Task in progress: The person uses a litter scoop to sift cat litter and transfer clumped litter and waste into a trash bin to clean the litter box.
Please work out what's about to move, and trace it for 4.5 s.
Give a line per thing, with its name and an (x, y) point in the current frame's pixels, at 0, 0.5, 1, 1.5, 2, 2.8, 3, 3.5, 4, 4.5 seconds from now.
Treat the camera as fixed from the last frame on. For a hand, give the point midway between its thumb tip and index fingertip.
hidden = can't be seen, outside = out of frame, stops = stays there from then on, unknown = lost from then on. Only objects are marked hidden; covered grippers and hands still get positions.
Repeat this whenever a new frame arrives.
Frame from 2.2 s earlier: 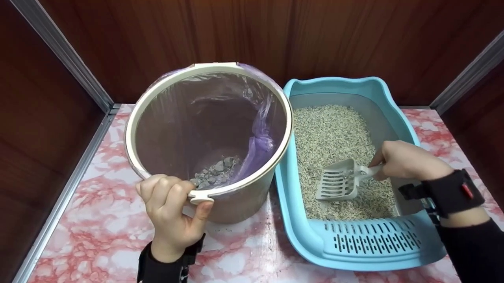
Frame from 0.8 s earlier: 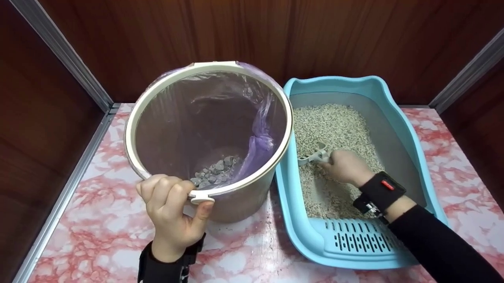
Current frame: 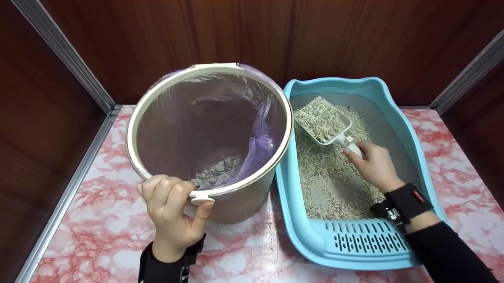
white slotted litter scoop: (326, 124) (332, 119) (331, 121) (330, 125) (327, 127) (331, 124) (331, 126) (328, 129) (327, 130) (338, 109)
right hand: (351, 150) (355, 149) (353, 149) (353, 150) (353, 152) (353, 153) (353, 154) (352, 154) (352, 155) (362, 140)

